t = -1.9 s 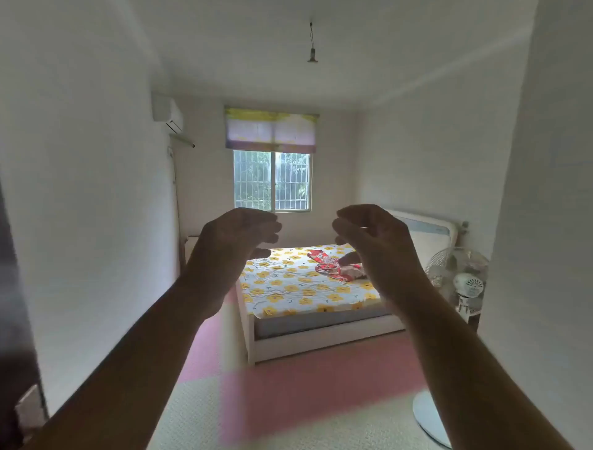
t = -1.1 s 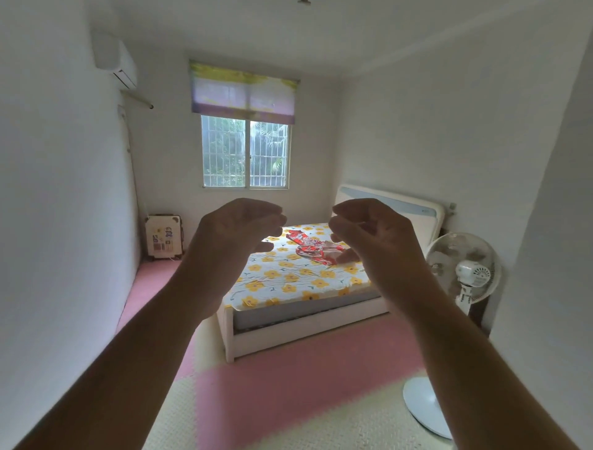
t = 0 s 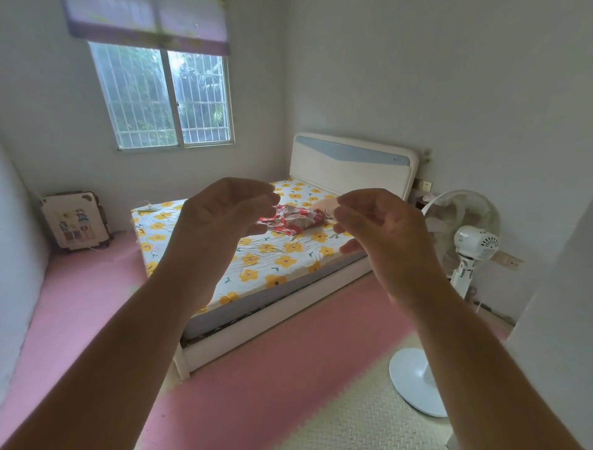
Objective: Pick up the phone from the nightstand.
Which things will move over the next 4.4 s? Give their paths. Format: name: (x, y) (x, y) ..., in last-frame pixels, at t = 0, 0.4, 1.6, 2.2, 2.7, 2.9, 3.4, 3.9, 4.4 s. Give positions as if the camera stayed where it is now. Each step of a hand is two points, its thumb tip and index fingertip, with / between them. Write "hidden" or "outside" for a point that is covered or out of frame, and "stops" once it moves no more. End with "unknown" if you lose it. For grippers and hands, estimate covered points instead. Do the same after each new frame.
left hand: (262, 203)/(273, 191) (259, 185)/(267, 178) (320, 161)/(323, 158) (339, 151)/(343, 150) (353, 151)/(357, 150) (364, 154)/(367, 153) (392, 154)/(395, 153) (402, 155)/(405, 155) (416, 162)/(419, 162)
right hand: (340, 209)/(339, 201) (311, 183)/(311, 179) (339, 167)/(341, 166) (360, 159)/(361, 157) (369, 156)/(370, 154) (379, 159)/(380, 156) (404, 159)/(405, 158) (416, 158)/(417, 157) (429, 165)/(429, 162)

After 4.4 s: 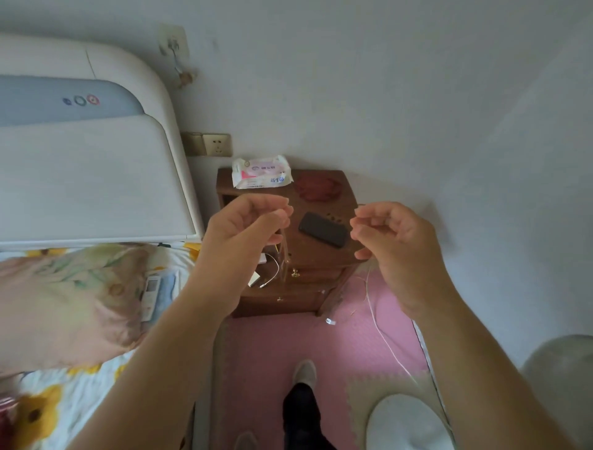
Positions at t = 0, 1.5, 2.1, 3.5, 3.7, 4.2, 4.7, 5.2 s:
black smartphone: (323, 229) (323, 229) (323, 229) (329, 226) (328, 227) (327, 222) (329, 211) (339, 207)
left hand: (277, 216)/(285, 206) (304, 184)/(307, 181) (306, 211)/(304, 209) (309, 215)/(307, 211) (307, 216)/(306, 212) (302, 213)/(307, 204) (300, 204)/(306, 194) (309, 197)/(312, 192)
right hand: (356, 224)/(355, 211) (347, 196)/(347, 193) (348, 222)/(351, 222) (343, 220)/(346, 225) (343, 220)/(345, 229) (346, 222)/(345, 224) (350, 213)/(349, 210) (360, 211)/(360, 208)

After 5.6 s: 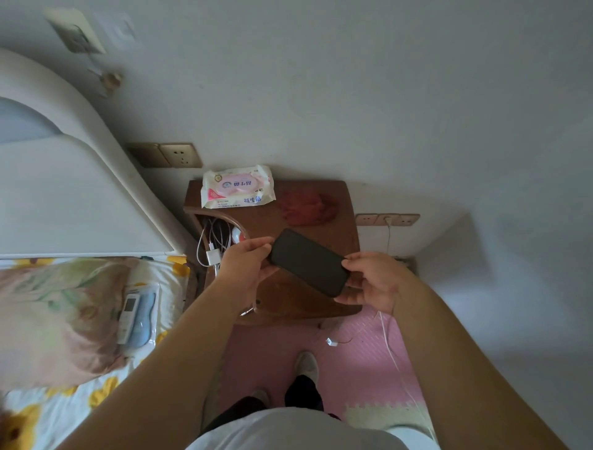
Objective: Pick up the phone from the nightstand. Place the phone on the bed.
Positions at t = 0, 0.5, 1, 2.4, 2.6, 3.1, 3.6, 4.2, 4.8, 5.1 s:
black smartphone: (310, 263) (280, 303) (268, 363) outside outside hidden hidden hidden hidden hidden
left hand: (266, 249)/(274, 243) (229, 284)/(242, 273) (208, 345)/(222, 325) outside outside unknown
right hand: (340, 269)/(337, 266) (317, 306)/(306, 310) (315, 365)/(304, 363) outside outside outside unknown

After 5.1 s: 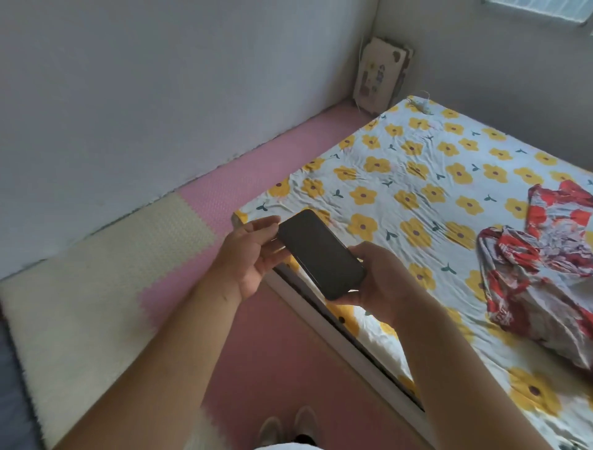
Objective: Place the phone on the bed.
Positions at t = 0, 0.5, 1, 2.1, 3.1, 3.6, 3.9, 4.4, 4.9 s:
black smartphone: (321, 254) (252, 243) (118, 226) (88, 137) (96, 77) (156, 56) (182, 49) (218, 35) (247, 29)
left hand: (277, 229)/(280, 221) (203, 230)/(203, 221) (61, 215)/(63, 205) (45, 125)/(48, 120) (74, 59)/(81, 59) (140, 40)/(146, 41) (170, 34)/(176, 36) (210, 20)/(215, 22) (241, 16)/(246, 20)
right hand: (344, 258)/(335, 256) (274, 241)/(271, 240) (136, 223)/(136, 226) (102, 133)/(101, 139) (103, 77)/(103, 81) (162, 55)/(161, 59) (188, 48)/(187, 53) (223, 34)/(224, 41) (250, 26)/(253, 35)

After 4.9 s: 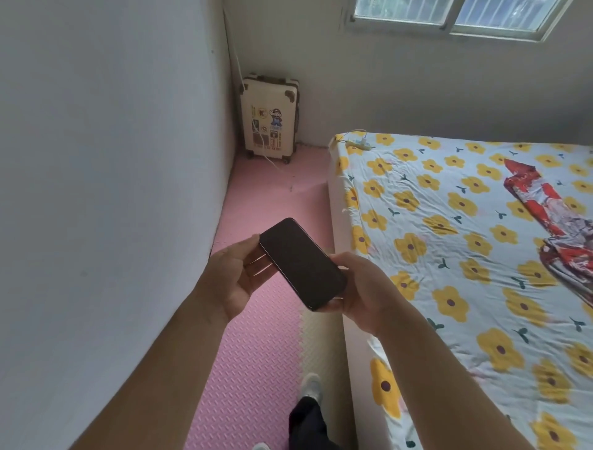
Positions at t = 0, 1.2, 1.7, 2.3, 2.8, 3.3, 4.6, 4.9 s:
black smartphone: (302, 264) (333, 135) (327, 107) (349, 92) (347, 82) (358, 81) (382, 135) (380, 151)
left hand: (256, 238)/(270, 236) (309, 117)/(315, 121) (307, 94)/(313, 96) (333, 78)/(337, 82) (335, 70)/(339, 73) (348, 73)/(352, 75) (379, 129)/(381, 129) (377, 145)/(379, 146)
right hand: (327, 264)/(315, 263) (348, 127)/(340, 132) (338, 101)/(332, 101) (360, 85)/(355, 88) (356, 77)/(353, 79) (365, 78)/(362, 81) (385, 139)/(383, 139) (383, 154)/(379, 156)

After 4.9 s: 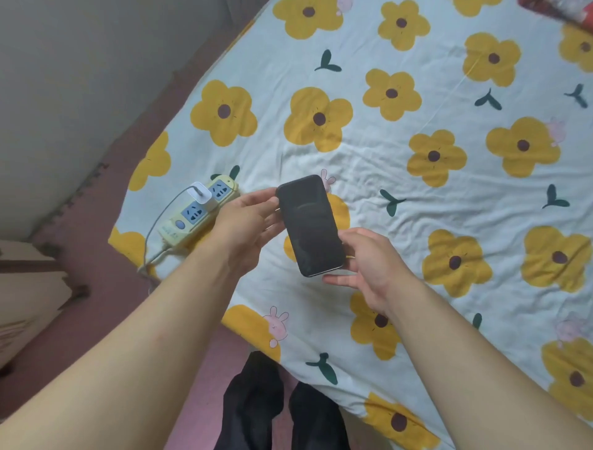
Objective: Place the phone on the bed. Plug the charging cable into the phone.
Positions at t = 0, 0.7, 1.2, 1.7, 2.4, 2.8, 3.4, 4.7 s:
thin grey charging cable: (145, 243) (145, 243) (145, 243) (145, 243) (145, 243) (145, 243) (145, 243) (177, 255)
left hand: (275, 205)/(279, 196) (272, 207)/(281, 197) (271, 211)/(281, 199) (279, 223)/(287, 211) (277, 249)/(295, 230) (271, 274)/(278, 256) (229, 310)/(230, 297) (106, 354)/(108, 334)
right hand: (337, 236)/(327, 241) (331, 220)/(327, 229) (332, 220)/(326, 226) (332, 223)/(327, 229) (331, 235)/(328, 241) (326, 264)/(326, 267) (269, 294)/(267, 289) (138, 304)/(146, 297)

